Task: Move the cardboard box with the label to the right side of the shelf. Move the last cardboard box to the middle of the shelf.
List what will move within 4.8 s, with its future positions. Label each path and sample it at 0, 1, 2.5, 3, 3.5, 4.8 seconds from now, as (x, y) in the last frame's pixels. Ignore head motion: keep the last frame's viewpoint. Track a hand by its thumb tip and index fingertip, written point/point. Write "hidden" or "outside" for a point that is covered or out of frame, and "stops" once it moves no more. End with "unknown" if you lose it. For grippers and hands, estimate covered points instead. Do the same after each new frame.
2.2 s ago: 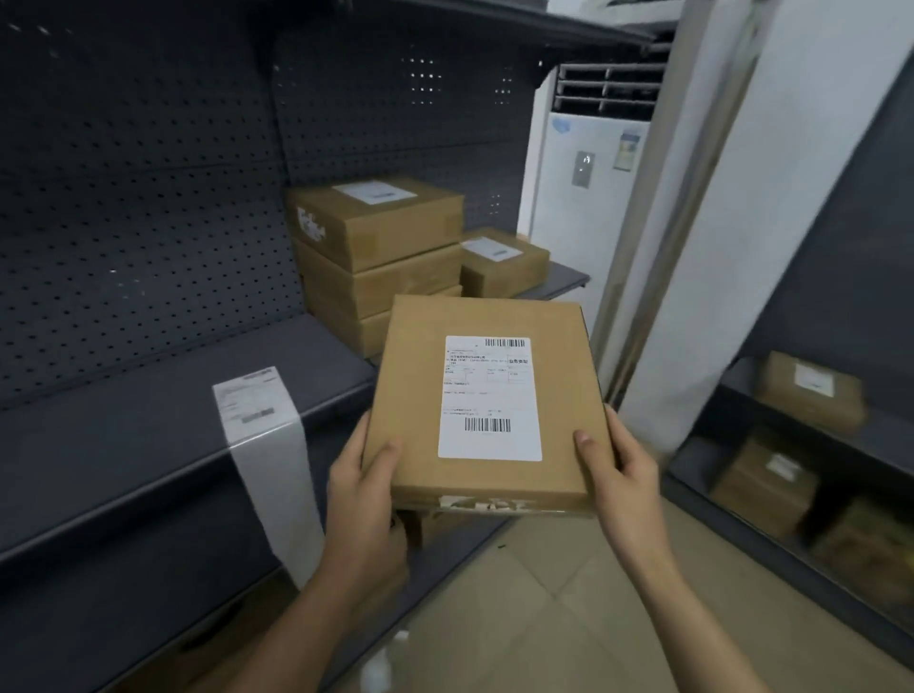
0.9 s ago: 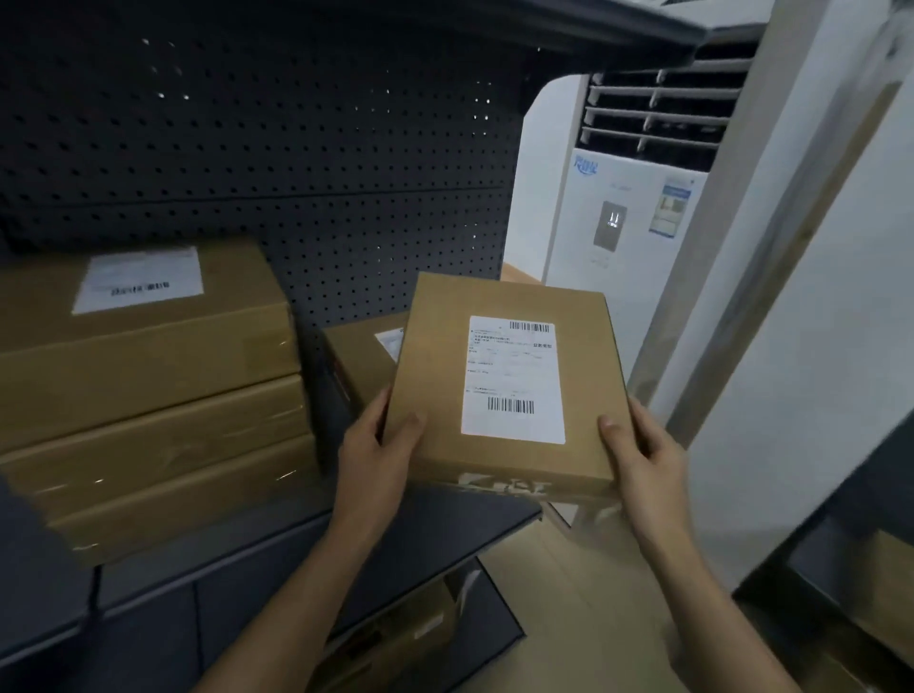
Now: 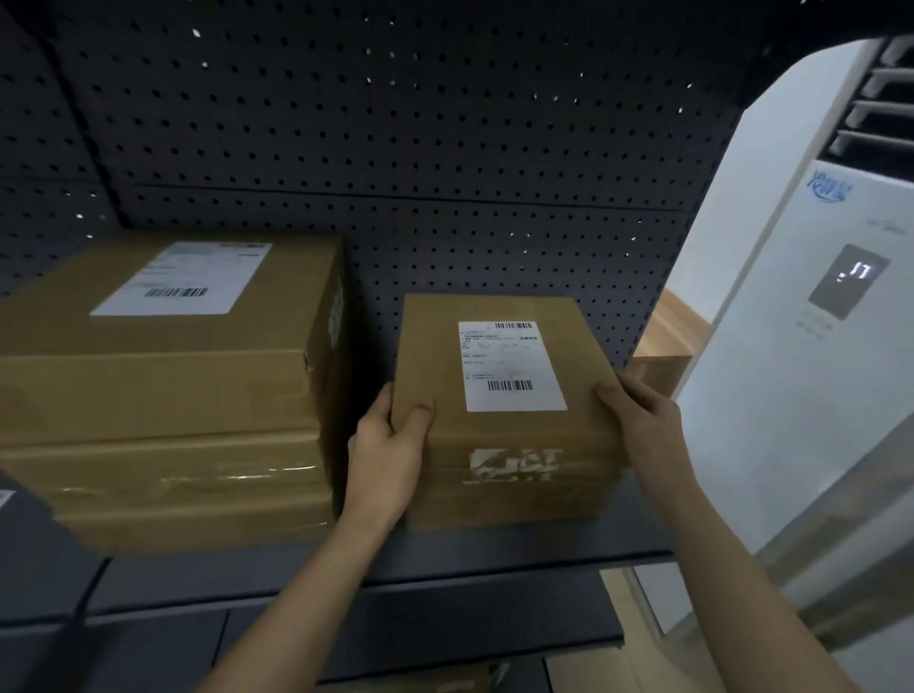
left hand: (426, 398)/(430, 380) (422, 402)/(396, 369) unknown

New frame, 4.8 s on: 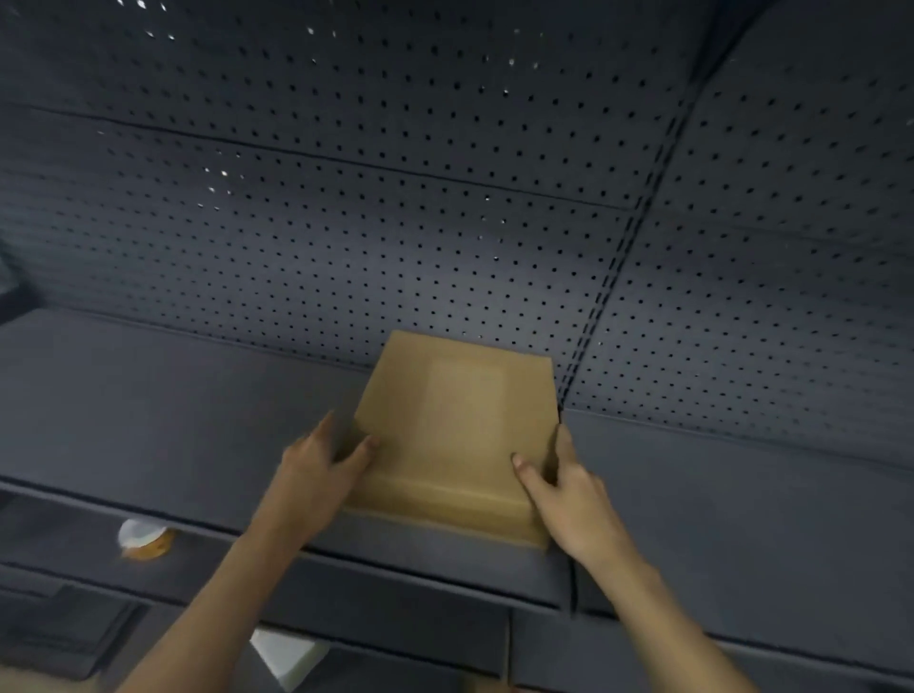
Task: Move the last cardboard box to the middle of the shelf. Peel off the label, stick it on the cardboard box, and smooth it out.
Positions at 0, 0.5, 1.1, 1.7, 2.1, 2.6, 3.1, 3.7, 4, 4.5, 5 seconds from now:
flat brown cardboard box: (457, 433) (549, 450) outside outside outside outside outside stops
left hand: (375, 437)/(337, 411) (466, 456)/(468, 444) outside outside outside outside outside outside outside outside outside
right hand: (515, 452)/(562, 415) (627, 492)/(654, 457) outside outside outside outside outside outside outside outside outside

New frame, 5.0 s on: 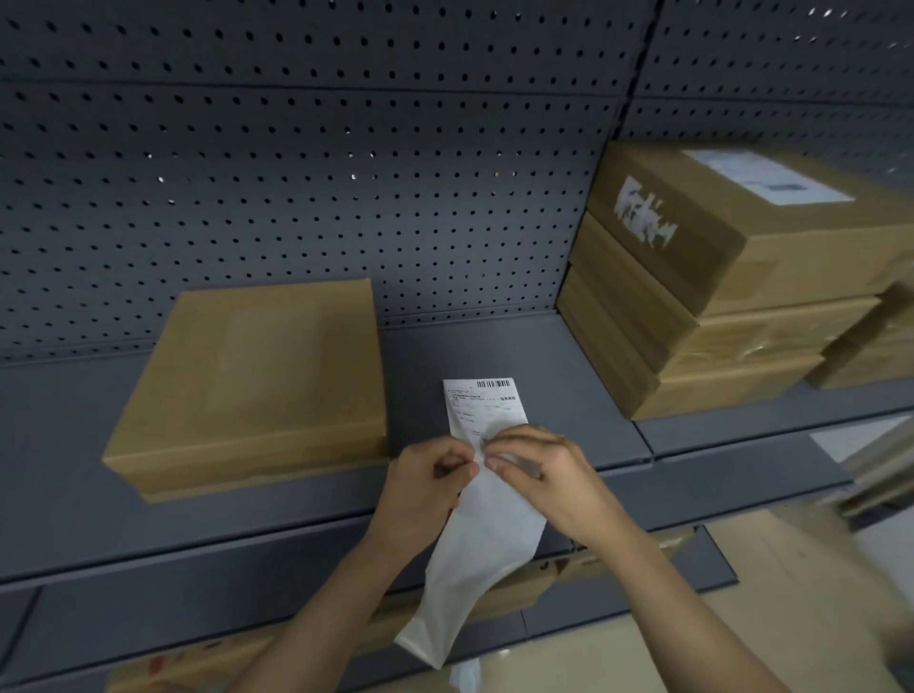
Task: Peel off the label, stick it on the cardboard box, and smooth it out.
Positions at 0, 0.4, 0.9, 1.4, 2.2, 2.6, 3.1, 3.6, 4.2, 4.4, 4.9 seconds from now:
white barcode shipping label: (484, 416) (484, 412) (487, 398) (518, 378) (533, 302) (548, 266) (561, 243) (492, 308) (336, 340) (280, 342) (264, 334)
long white label backing strip: (483, 532) (485, 530) (494, 514) (489, 487) (474, 480) (473, 475) (470, 494) (474, 505) (461, 507) stops
left hand: (473, 466)/(476, 468) (477, 461)/(481, 461) (469, 445)/(475, 457) (450, 447)/(459, 456) (434, 456)/(443, 467) (427, 465)/(435, 473) (420, 467)/(430, 481) (424, 478)/(419, 504) (252, 310)/(313, 342) (237, 333)/(261, 349) (205, 364)/(220, 371)
right hand: (491, 460)/(482, 448) (497, 449)/(487, 446) (528, 410)/(522, 423) (566, 351)/(555, 364) (578, 242)/(570, 268) (604, 195)/(591, 206) (639, 183)/(627, 187) (547, 261)/(531, 264) (357, 295)/(364, 309) (284, 332)/(295, 337) (220, 413)/(239, 403)

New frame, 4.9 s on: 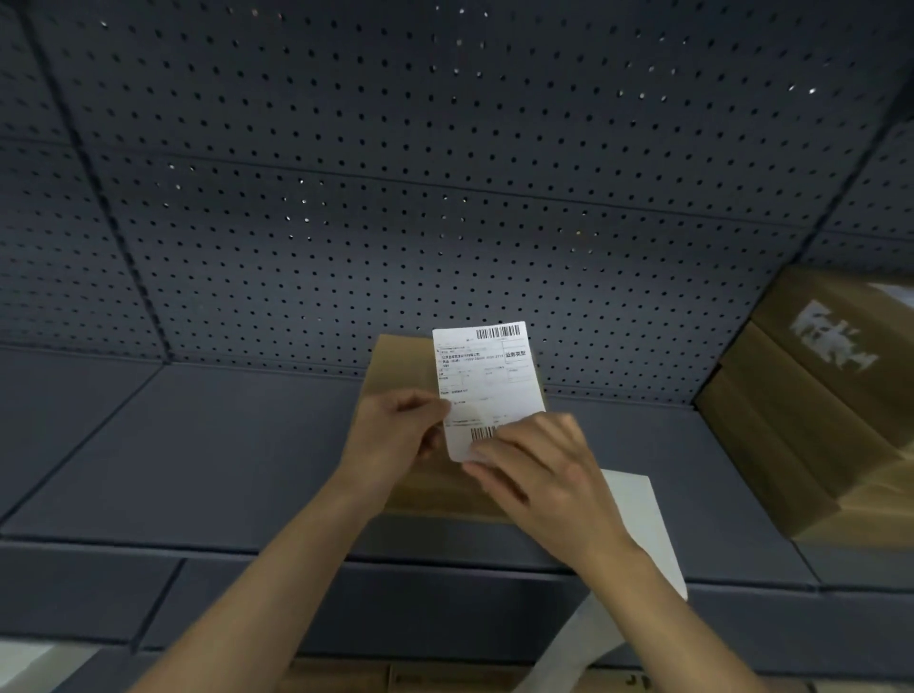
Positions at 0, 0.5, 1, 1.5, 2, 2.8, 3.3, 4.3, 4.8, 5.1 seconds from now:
white barcode shipping label: (488, 389) (470, 390) (459, 385) (461, 393) (462, 395) (462, 396) (459, 407) stops
left hand: (444, 405)/(454, 413) (424, 392)/(435, 400) (422, 391)/(426, 393) (434, 421)/(434, 400) (433, 437)/(434, 403) (432, 436)/(442, 406) (440, 436)/(416, 386) (426, 433)/(400, 394) (432, 376)/(399, 361) (430, 359)/(395, 347)
right hand: (473, 451)/(481, 445) (522, 394)/(520, 397) (496, 395)/(494, 403) (494, 401)/(496, 411) (483, 422)/(497, 414) (481, 429)/(495, 417) (473, 428)/(492, 404) (488, 435)/(511, 416) (478, 378)/(506, 386) (481, 361)/(509, 382)

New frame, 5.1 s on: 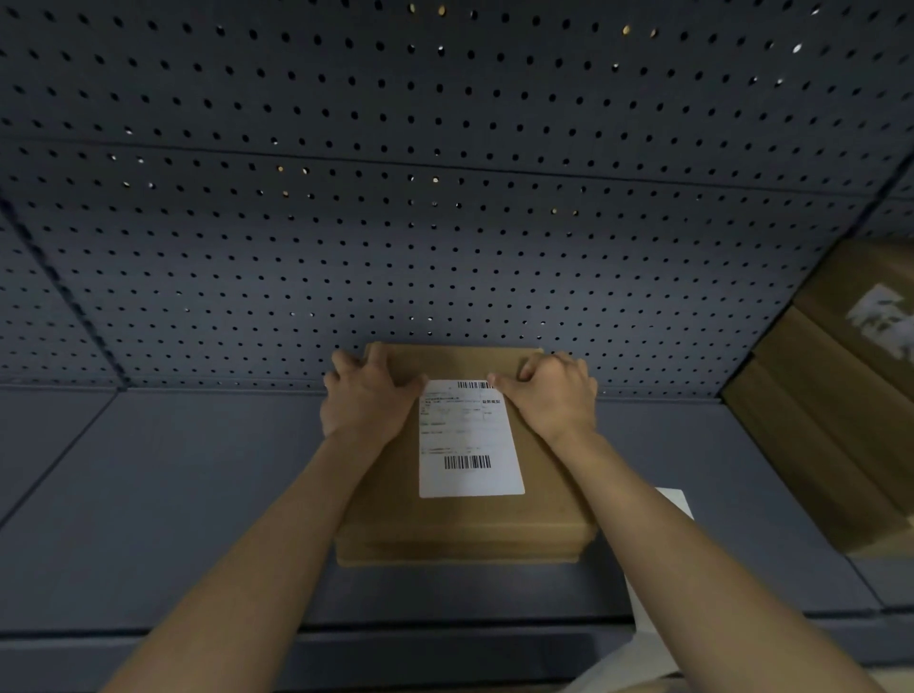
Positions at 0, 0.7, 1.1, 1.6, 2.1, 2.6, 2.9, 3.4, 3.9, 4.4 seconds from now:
left hand: (429, 374)/(386, 361) (398, 413)/(379, 399) (394, 415)/(382, 399) (393, 413)/(384, 401) (387, 411)/(378, 396) (379, 410)/(380, 402) (379, 409)/(382, 403) (375, 408)/(377, 399) (377, 409)/(380, 400) (380, 407)/(383, 405)
right hand: (488, 372)/(521, 395) (482, 435)/(467, 413) (467, 435)/(452, 394) (451, 462)/(435, 415) (436, 432)/(415, 399) (425, 449)/(412, 403) (430, 491)/(409, 444) (426, 404)/(423, 367) (423, 449)/(416, 406) (465, 404)/(465, 375)

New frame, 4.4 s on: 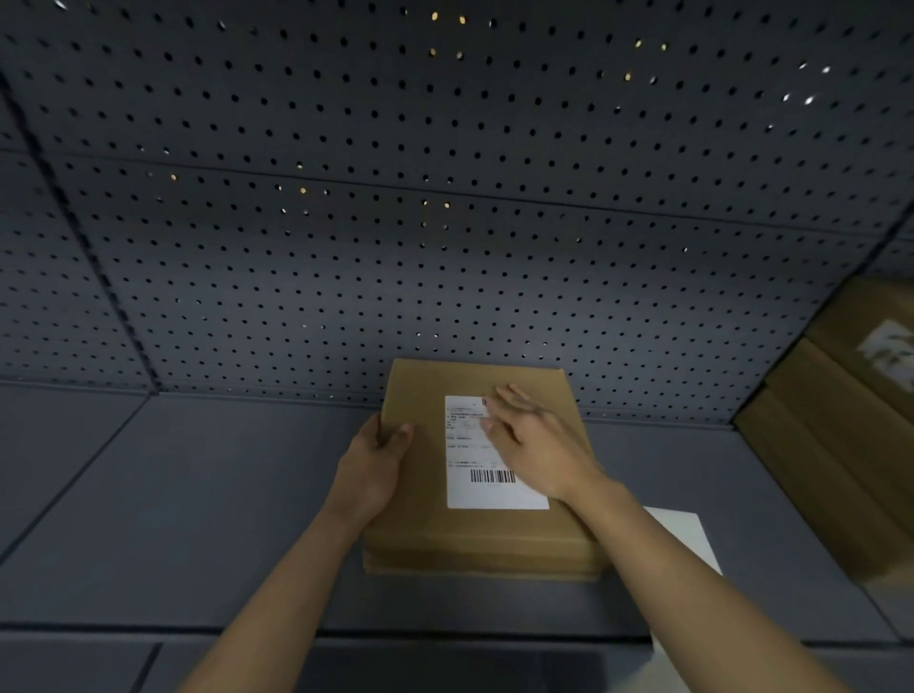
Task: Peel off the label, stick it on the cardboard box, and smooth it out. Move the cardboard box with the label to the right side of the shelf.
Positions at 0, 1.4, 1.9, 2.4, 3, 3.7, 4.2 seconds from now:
flat brown cardboard box: (483, 464) (564, 542) outside hidden hidden outside outside
white barcode shipping label: (493, 451) (587, 555) outside hidden hidden outside outside
left hand: (407, 418)/(409, 417) (436, 590)/(452, 539) outside unknown
right hand: (489, 419)/(487, 391) (699, 604)/(703, 555) outside unknown

